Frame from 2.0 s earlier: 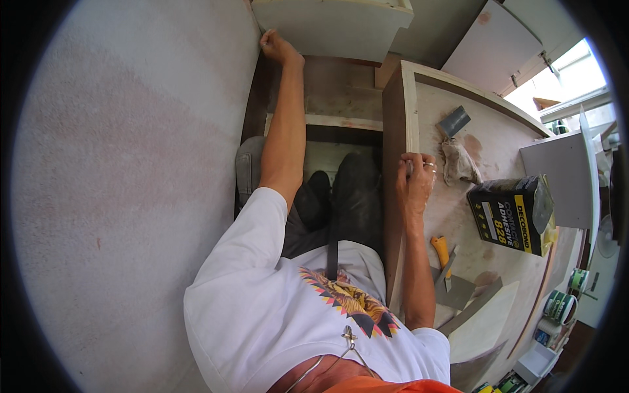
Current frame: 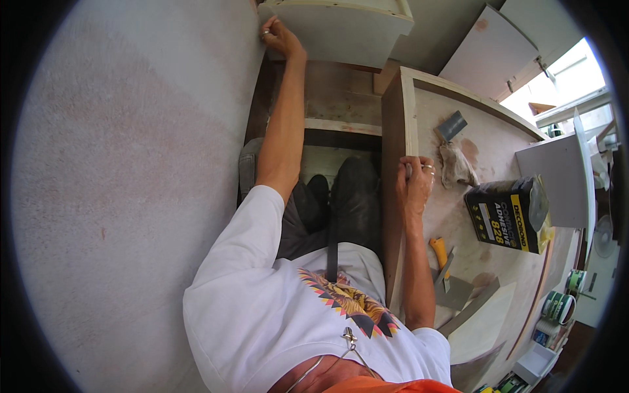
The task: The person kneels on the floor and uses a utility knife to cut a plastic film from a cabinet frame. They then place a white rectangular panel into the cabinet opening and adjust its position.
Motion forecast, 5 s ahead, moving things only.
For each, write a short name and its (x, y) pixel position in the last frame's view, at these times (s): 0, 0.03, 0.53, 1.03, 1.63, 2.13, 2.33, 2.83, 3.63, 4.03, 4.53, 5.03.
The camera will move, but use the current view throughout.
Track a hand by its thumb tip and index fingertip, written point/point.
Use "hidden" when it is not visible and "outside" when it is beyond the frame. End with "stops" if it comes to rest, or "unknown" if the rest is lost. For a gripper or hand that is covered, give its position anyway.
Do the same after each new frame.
clear plastic film: hidden hidden (289, 27) (291, 34) (291, 45) (295, 52) (296, 50) (288, 48) (308, 44) (325, 40) (333, 40) (339, 39)
left hand: (275, 21)/(275, 18) (275, 21)/(275, 19) (278, 21)/(279, 20) (291, 37)/(290, 35) (305, 50)/(303, 47) (308, 70)/(308, 67) (305, 89)/(306, 91) (323, 28)/(317, 26) (321, 55)/(324, 51) stops
right hand: (403, 166)/(405, 161) (403, 166)/(405, 161) (401, 163)/(403, 158) (313, 45)/(323, 41) (305, 24)/(312, 33) (319, 44)/(322, 51) (319, 46)/(322, 53) (316, 50)/(318, 49) (338, 36)/(338, 45) (358, 16)/(357, 26) (367, 31)/(365, 38) (387, 15)/(383, 24)

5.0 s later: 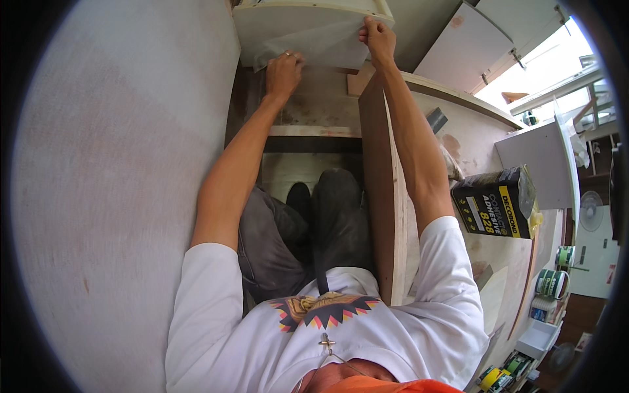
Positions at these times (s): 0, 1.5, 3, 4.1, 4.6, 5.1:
clear plastic film: (316, 43) (324, 45) (332, 45) (314, 60) (310, 68) (306, 69)
left hand: (299, 63)/(300, 61) (298, 62)/(297, 60) (302, 60)/(303, 57) (286, 64)/(285, 61) (281, 64)/(280, 62) (280, 64)/(278, 62)
right hand: (366, 17)/(361, 26) (365, 47)/(359, 50) (357, 45)/(364, 49) (325, 79)/(326, 83) (317, 88)/(316, 92) (311, 91)/(309, 96)

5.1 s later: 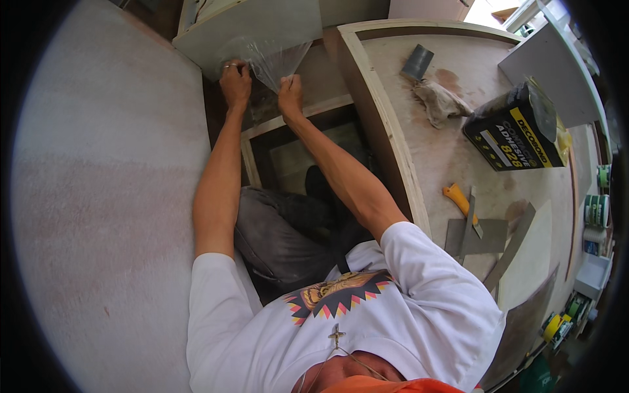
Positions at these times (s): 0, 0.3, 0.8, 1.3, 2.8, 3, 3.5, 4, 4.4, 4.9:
clear plastic film: (271, 59) (270, 66) (261, 73) (250, 78) (275, 130) (287, 127) (338, 89) (466, 200) (378, 241) (378, 241)
long white laminate strip: (511, 246) (511, 246) (511, 246) (511, 246) (511, 246) (511, 246) (511, 246) (511, 246) (507, 259) (495, 266)
left hand: (244, 65)/(242, 64) (240, 68)/(237, 66) (236, 72)/(233, 69) (233, 74)/(231, 72) (268, 122)/(263, 120) (284, 123)/(281, 115) (288, 74)/(286, 75) (279, 89)/(277, 89) (277, 91)/(274, 91) (284, 94)/(281, 91)
right hand: (284, 77)/(285, 82) (278, 81)/(277, 86) (271, 92)/(270, 97) (263, 104)/(263, 109) (280, 161)/(285, 159) (293, 134)/(299, 123) (384, 104)/(391, 105) (478, 194)/(479, 186) (515, 230)/(525, 229) (506, 251)/(516, 249)

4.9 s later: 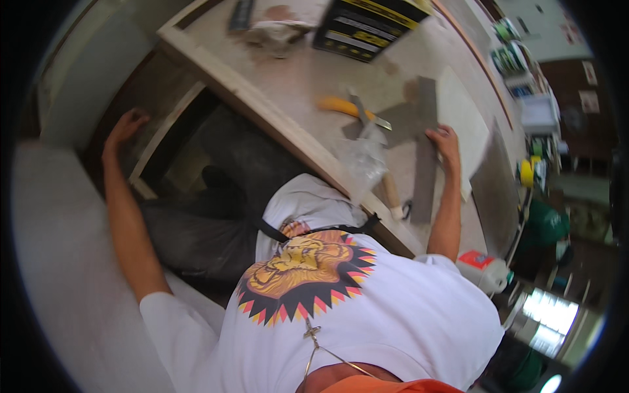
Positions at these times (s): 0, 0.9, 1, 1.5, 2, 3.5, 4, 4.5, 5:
long white laminate strip: (426, 149) (191, 98) (196, 65) (155, 53) (119, 82) (93, 78) (118, 87) (130, 100) (126, 98)
left hand: (148, 117)/(145, 116) (142, 53)/(163, 51) (128, 48)/(154, 39) (99, 64)/(111, 48) (124, 67)/(125, 54) (94, 96)/(89, 91) (125, 107)/(126, 115) (116, 106)/(117, 125) (110, 109)/(111, 118)
right hand: (429, 131)/(439, 126) (212, 106)/(205, 102) (212, 81)/(207, 73) (196, 71)/(183, 64) (137, 43)/(104, 49) (128, 84)/(125, 76) (146, 36)/(138, 38) (158, 60)/(153, 58) (161, 51)/(160, 50)

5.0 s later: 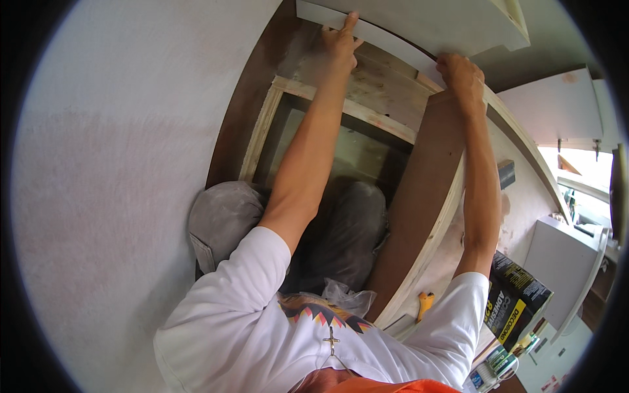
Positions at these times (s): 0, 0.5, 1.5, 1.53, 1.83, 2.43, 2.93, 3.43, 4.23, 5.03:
long white laminate strip: (375, 35) (375, 37) (382, 38) (388, 40) (383, 36) (381, 37) (381, 36) (381, 35) (379, 30) (387, 33)
left hand: (355, 16)/(340, 17) (354, 17)/(342, 18) (347, 18)/(327, 22) (350, 18)/(330, 21) (348, 16)/(328, 18) (343, 19)/(327, 17) (343, 17)/(327, 17) (341, 17)/(318, 9) outside outside
right hand: (442, 67)/(442, 65) (443, 66)/(442, 63) (407, 71)/(411, 64) (401, 70)/(405, 63) (411, 48)/(410, 51) (413, 50)/(412, 51) (415, 48)/(412, 50) (414, 48)/(412, 52) (382, 127)/(393, 119) (367, 135)/(375, 126)

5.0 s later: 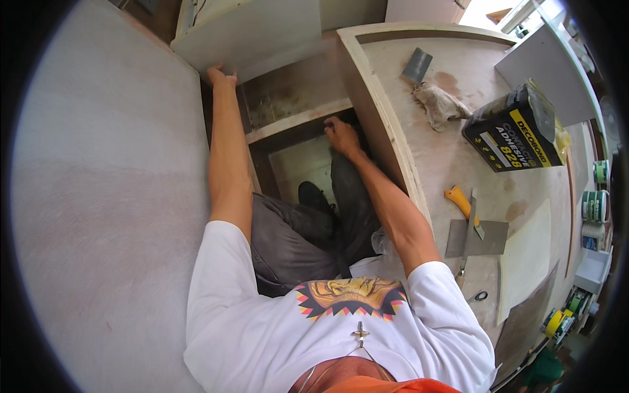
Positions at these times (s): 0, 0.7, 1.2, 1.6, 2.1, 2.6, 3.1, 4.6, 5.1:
long white laminate strip: (280, 59) (274, 61) (273, 62) (272, 61) (278, 60) (278, 60) (280, 60) (264, 59) (267, 59)
left hand: (217, 67)/(214, 68) (217, 64)/(217, 64) (211, 66)/(216, 71) (208, 66)/(214, 69) (211, 65)/(216, 68) (211, 66)/(219, 69) (212, 65)/(217, 65) (200, 67)/(206, 76) (207, 66)/(215, 77)
right hand: (324, 130)/(325, 120) (326, 145)/(319, 127) (325, 150)/(319, 134) (325, 153)/(319, 137) (330, 155)/(322, 138) (330, 158)/(322, 141) (329, 160)/(321, 142) (310, 159)/(312, 149) (315, 159)/(316, 150)

